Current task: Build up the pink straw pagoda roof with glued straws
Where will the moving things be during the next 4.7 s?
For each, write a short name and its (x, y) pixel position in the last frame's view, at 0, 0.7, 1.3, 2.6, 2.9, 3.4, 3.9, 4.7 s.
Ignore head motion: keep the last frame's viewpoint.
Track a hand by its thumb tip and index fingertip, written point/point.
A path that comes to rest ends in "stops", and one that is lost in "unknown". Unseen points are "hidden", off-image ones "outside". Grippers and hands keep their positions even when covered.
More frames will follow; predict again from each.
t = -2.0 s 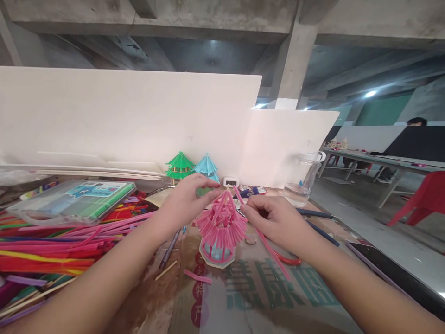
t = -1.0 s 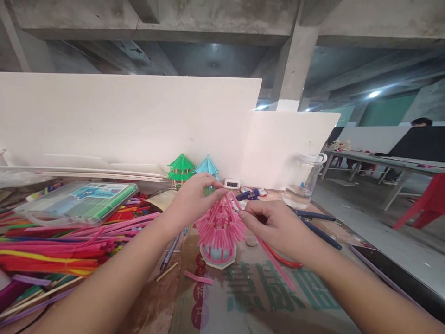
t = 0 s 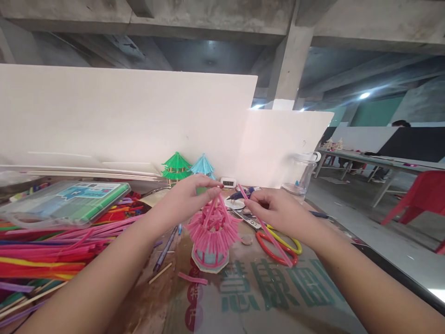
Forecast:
long pink straw: (265, 225) (250, 250) stops
scissors with red and yellow handles: (270, 238) (270, 238) (267, 228) (271, 194) (270, 202) stops
left hand: (223, 189)/(222, 191) (223, 194)/(219, 194) (220, 201)/(220, 202) (227, 202)/(223, 202) (224, 203)/(223, 201) (226, 201)/(223, 202) (227, 201)/(221, 203) (226, 201)/(219, 204)
right hand: (246, 200)/(264, 214) (264, 208)/(260, 212) (270, 237)/(258, 226) (260, 201)/(263, 191) (267, 203)/(266, 195) (272, 201)/(267, 192) (276, 199)/(271, 192) (275, 199)/(267, 195)

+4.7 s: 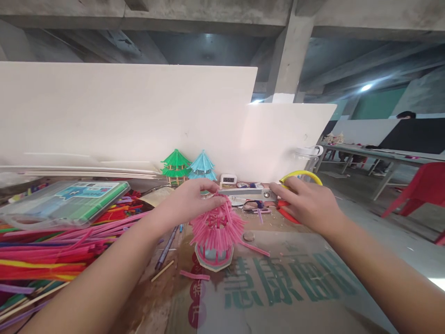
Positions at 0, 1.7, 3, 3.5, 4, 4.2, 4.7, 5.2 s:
scissors with red and yellow handles: (273, 195) (268, 218) (278, 231) stops
small purple straw scrap: hidden (221, 195) (237, 196) (235, 191) (258, 211) (255, 221) (265, 232) hidden
left hand: (227, 198)/(220, 200) (240, 204)/(239, 193) (249, 205)/(245, 204) (248, 200)/(242, 202) (252, 216)/(249, 188) (254, 215)/(252, 193) (244, 206)/(242, 195) (261, 214)/(257, 215)
right hand: (278, 194)/(268, 191) (266, 217)/(259, 211) (257, 205)/(246, 205) (248, 225)/(252, 232) (282, 205)/(275, 212) (282, 202)/(274, 211) (262, 198)/(264, 200) (263, 219)/(239, 215)

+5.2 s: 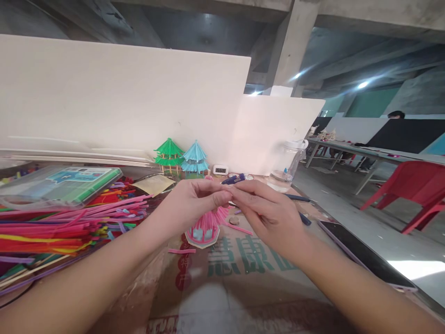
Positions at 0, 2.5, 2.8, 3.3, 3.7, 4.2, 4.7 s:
long pink straw: (236, 228) hidden (238, 210) (226, 198) (232, 224) (222, 219) (222, 219)
left hand: (237, 196)/(235, 198) (193, 173)/(198, 170) (195, 169)/(197, 166) (210, 174)/(211, 174) (216, 180)/(213, 190) (209, 182)/(208, 179) (203, 179)/(198, 187)

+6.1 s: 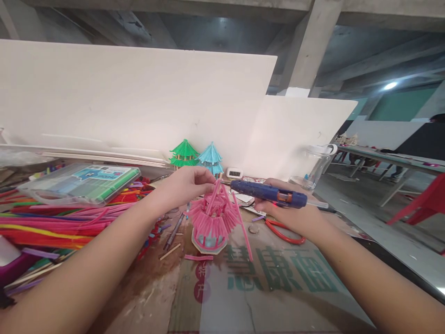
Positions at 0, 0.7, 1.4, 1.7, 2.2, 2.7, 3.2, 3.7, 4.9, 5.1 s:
blue hot glue gun: (268, 193) (267, 194) (266, 195) (267, 195) (267, 194) (267, 197) (280, 184) (274, 197) (269, 200) (269, 199)
right hand: (250, 203)/(259, 203) (249, 201)/(253, 200) (249, 202)/(261, 204) (249, 201)/(263, 205) (248, 201)/(258, 203) (250, 204)/(261, 203) (263, 196)/(262, 202) (267, 209)/(259, 209) (259, 213)/(261, 202) (259, 213)/(261, 200)

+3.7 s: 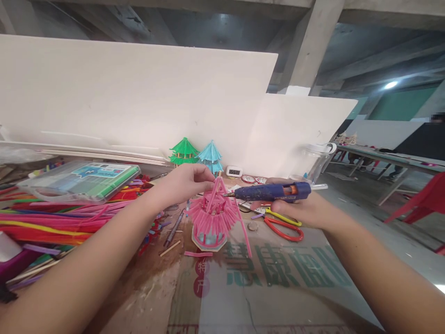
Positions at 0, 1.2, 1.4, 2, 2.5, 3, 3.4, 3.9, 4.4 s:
blue hot glue gun: (273, 192) (269, 195) (269, 195) (268, 195) (268, 197) (268, 197) (268, 197) (281, 179) (281, 179)
right hand: (266, 206)/(258, 206) (258, 210)/(260, 199) (258, 210)/(260, 197) (257, 209)/(258, 198) (258, 212)/(257, 199) (258, 212)/(259, 204) (258, 212)/(260, 204) (271, 191)/(265, 195) (272, 189)/(266, 194)

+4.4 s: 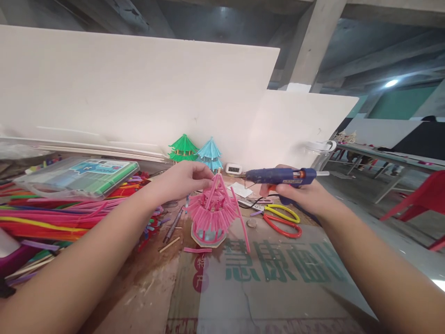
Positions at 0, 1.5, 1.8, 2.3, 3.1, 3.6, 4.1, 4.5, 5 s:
long pink straw: (241, 219) (241, 219) (241, 219) (241, 219) (241, 219) (242, 219) (260, 197) (235, 215) (227, 218)
blue hot glue gun: (280, 176) (267, 195) (268, 196) (271, 172) (254, 181) stops
left hand: (213, 184)/(212, 186) (214, 185)/(212, 187) (214, 184)/(212, 187) (214, 184)/(211, 187) (214, 183)/(211, 186) (215, 183)/(212, 186) (210, 160)/(207, 164) (225, 166)/(220, 171) (236, 176)/(227, 185)
right hand: (271, 186)/(265, 191) (254, 209)/(258, 194) (255, 210)/(257, 195) (262, 175)/(260, 183) (261, 182)/(263, 179) (238, 220)/(245, 229) (253, 189)/(259, 216) (226, 204)/(246, 225) (229, 199)/(233, 211)

